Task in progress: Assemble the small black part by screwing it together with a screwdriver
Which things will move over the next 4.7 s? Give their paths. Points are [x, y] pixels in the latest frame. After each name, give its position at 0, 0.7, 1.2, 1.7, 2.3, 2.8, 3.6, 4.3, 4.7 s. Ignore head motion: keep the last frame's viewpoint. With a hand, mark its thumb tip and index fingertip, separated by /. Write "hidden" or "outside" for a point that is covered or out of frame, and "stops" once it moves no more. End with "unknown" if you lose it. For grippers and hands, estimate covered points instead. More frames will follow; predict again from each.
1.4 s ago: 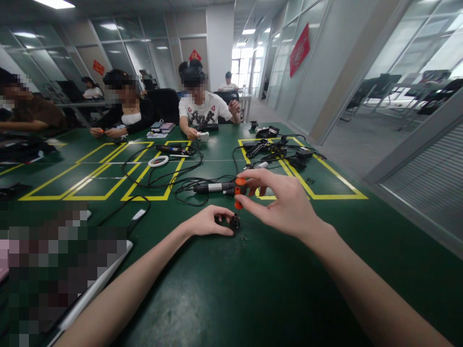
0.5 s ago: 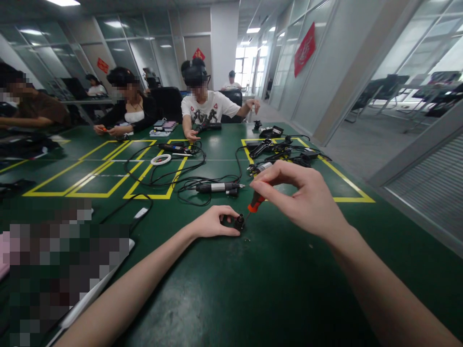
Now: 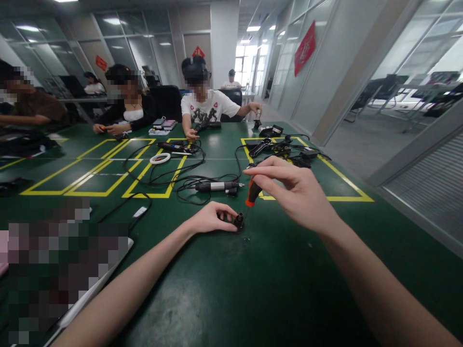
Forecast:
orange and black screwdriver: [252, 194] [250, 197] [259, 202] [253, 193] [266, 199] [263, 201] [254, 194] [260, 191] [264, 193]
right hand: [253, 177]/[240, 177] [254, 182]/[243, 193] [257, 174]/[259, 187] [258, 167]/[254, 175] [266, 179]/[266, 187] [264, 189]/[267, 195] [257, 174]/[251, 183] [263, 167]/[259, 182] [265, 172]/[261, 188]

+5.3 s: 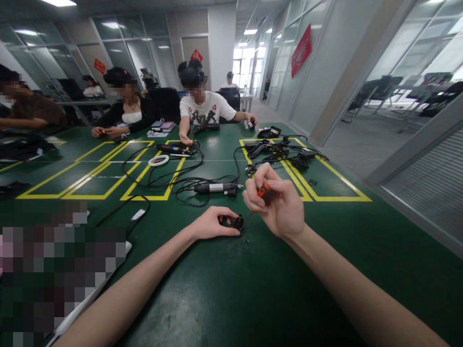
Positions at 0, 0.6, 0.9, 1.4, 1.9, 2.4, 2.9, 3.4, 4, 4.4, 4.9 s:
right hand: [261, 182]/[264, 190] [259, 184]/[259, 200] [255, 180]/[253, 192] [259, 174]/[261, 197] [256, 176]/[257, 194] [260, 180]/[259, 192] [260, 185]/[260, 190] [261, 176]/[259, 189] [260, 174]/[255, 197] [253, 176]/[248, 195] [257, 177]/[252, 186]

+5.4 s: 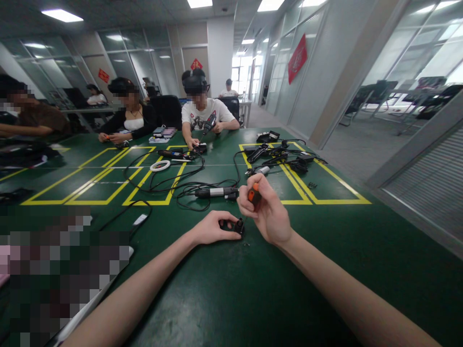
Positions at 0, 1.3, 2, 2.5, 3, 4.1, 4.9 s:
right hand: [258, 180]/[252, 192] [253, 176]/[244, 201] [259, 178]/[246, 200] [262, 175]/[251, 202] [259, 173]/[249, 198] stops

